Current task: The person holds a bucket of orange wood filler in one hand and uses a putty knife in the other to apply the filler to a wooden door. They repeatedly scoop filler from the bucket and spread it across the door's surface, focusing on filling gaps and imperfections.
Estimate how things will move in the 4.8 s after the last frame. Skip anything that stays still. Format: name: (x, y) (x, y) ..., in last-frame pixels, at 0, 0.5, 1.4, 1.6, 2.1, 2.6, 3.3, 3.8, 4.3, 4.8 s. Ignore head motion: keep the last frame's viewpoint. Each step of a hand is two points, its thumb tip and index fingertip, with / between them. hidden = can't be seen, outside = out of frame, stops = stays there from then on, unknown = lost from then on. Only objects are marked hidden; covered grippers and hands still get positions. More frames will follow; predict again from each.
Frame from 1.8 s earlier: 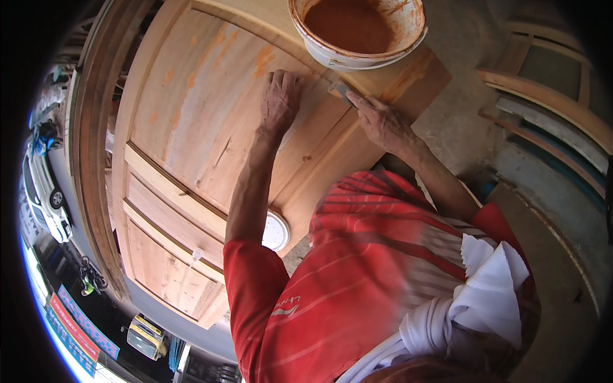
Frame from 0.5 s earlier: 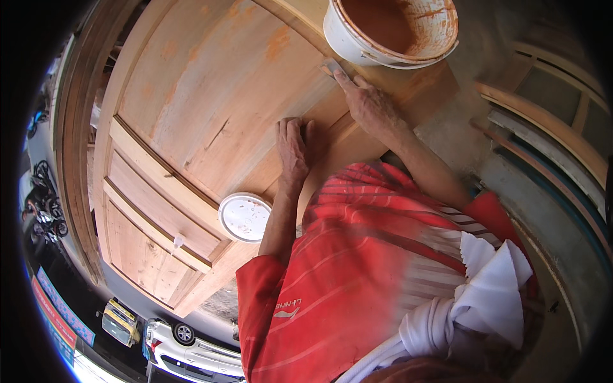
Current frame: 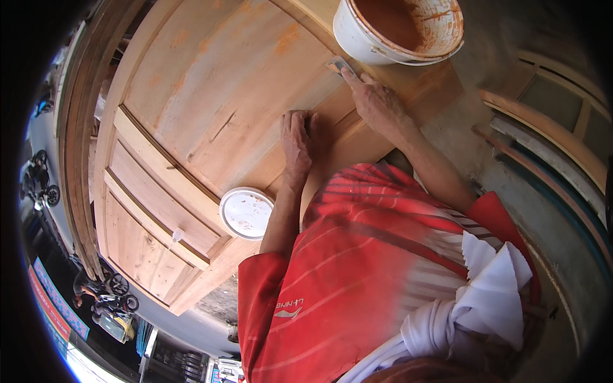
putty knife with wooden handle: (348, 74) (357, 87) (347, 76) (356, 84) (434, 103) outside outside outside (465, 35) (353, 108)
left hand: (315, 116)/(309, 116) (316, 115)/(310, 116) (319, 112)/(314, 112) (314, 110)/(309, 112) (361, 88)/(343, 61) (307, 116)/(292, 107) (268, 180)/(248, 192) (266, 184)/(247, 193) (264, 175)/(236, 192) (308, 153)/(296, 130)
right hand: (356, 87)/(346, 66) (363, 100)/(353, 78) (352, 84)/(341, 65) (364, 98)/(355, 80) (433, 115)/(434, 93) (483, 3)/outside (397, 24)/(389, 19) outside (463, 29)/(477, 39) (352, 108)/(348, 112)

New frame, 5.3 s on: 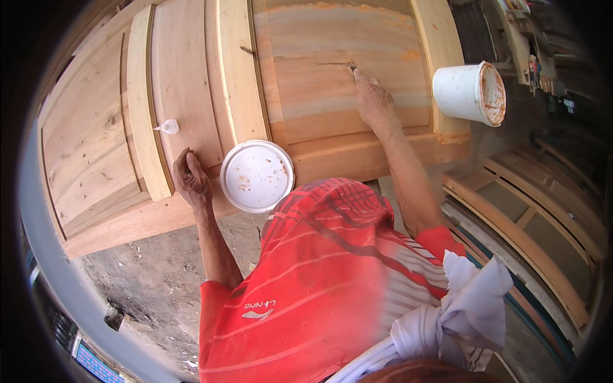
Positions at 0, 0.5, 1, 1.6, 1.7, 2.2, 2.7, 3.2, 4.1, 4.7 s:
putty knife with wooden handle: (357, 77) (352, 74) (332, 88) (382, 71) (373, 65) (354, 83) (353, 68) (290, 79) (309, 77) (291, 85)
right hand: (361, 85)/(360, 72) (351, 80)/(347, 63) (328, 88)/(329, 75) (385, 72)/(372, 66) (378, 69)/(367, 62) (358, 83)/(350, 78) (358, 71)/(345, 63) (288, 79)/(287, 67) (303, 80)/(305, 67) (286, 85)/(287, 75)

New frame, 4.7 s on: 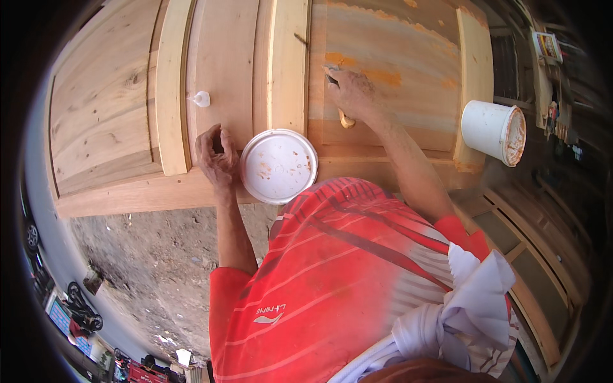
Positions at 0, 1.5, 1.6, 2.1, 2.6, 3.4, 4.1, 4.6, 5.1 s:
putty knife with wooden handle: (334, 84) (362, 111) (350, 115) (340, 113) (341, 110) (379, 123) (335, 124) (350, 96) (346, 90)
right hand: (330, 83)/(331, 73) (364, 116)/(359, 100) (353, 123)/(349, 107) (336, 122)/(339, 102) (340, 118)/(340, 99) (376, 126)/(379, 112) (336, 129)/(334, 113) (354, 100)/(343, 87) (361, 94)/(341, 85)

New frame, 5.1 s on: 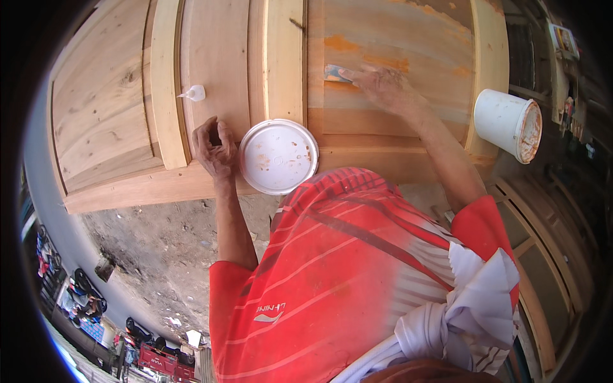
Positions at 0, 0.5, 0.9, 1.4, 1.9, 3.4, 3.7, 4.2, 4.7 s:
putty knife with wooden handle: (349, 78) (373, 95) (370, 61) (356, 16) (356, 9) (381, 22) (400, 46) (427, 85) (446, 122)
left hand: (222, 124)/(215, 118) (224, 127)/(210, 118) (224, 128)/(208, 117) (224, 130)/(209, 118) (227, 129)/(211, 118) (241, 118)/(224, 112) (239, 112)/(221, 107) (236, 113)/(219, 107) (211, 115)/(195, 110)
right hand: (365, 81)/(344, 72) (375, 102)/(372, 84) (374, 68)/(368, 50) (363, 22)/(352, 8) (364, 12)/(349, 4) (379, 33)/(366, 19) (380, 69)/(372, 54) (423, 89)/(419, 75) (441, 126)/(441, 112)

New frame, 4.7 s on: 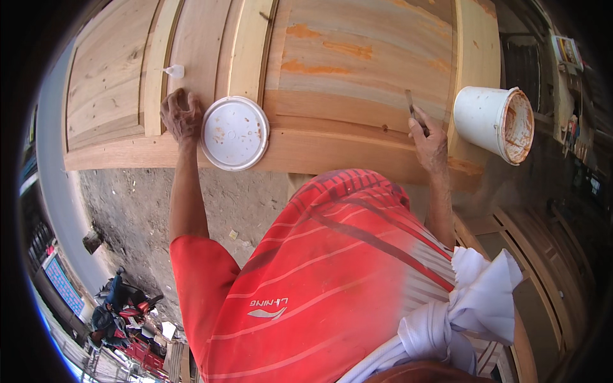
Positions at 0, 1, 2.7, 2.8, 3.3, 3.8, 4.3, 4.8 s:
putty knife with wooden handle: (418, 117) (368, 86) (375, 96) (369, 90) (405, 102) (448, 109) (480, 117) (505, 124)
right hand: (411, 120)/(414, 107) (368, 96)/(369, 87) (371, 96)/(368, 81) (370, 95)/(369, 85) (406, 107)/(403, 90) (505, 128)/(506, 129) (485, 122)/(484, 116) (505, 125)/(504, 130)

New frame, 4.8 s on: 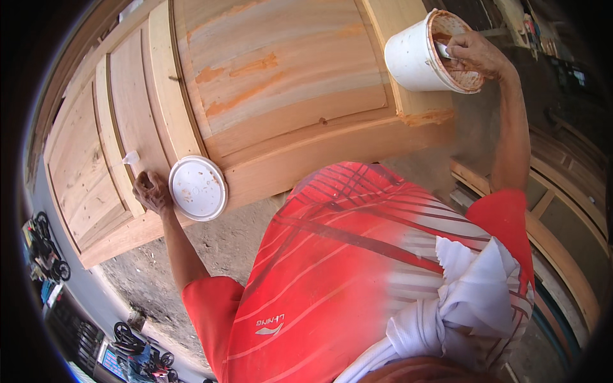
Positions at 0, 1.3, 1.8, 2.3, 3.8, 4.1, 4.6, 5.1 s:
putty knife with wooden handle: (450, 53) (471, 77) (474, 79) (468, 79) (286, 96) (286, 92) (264, 108) (276, 115)
left hand: (151, 169)/(144, 171) (154, 166)/(138, 167) (151, 170)/(138, 172) (151, 165)/(134, 169) (162, 165)/(145, 163) stops
right hand: (450, 53)/(454, 59) (476, 78)/(475, 68) (469, 83)/(472, 71) (468, 85)/(472, 71) (290, 108)/(291, 91) (285, 101)/(286, 84) (263, 115)/(259, 95) (271, 114)/(274, 98)

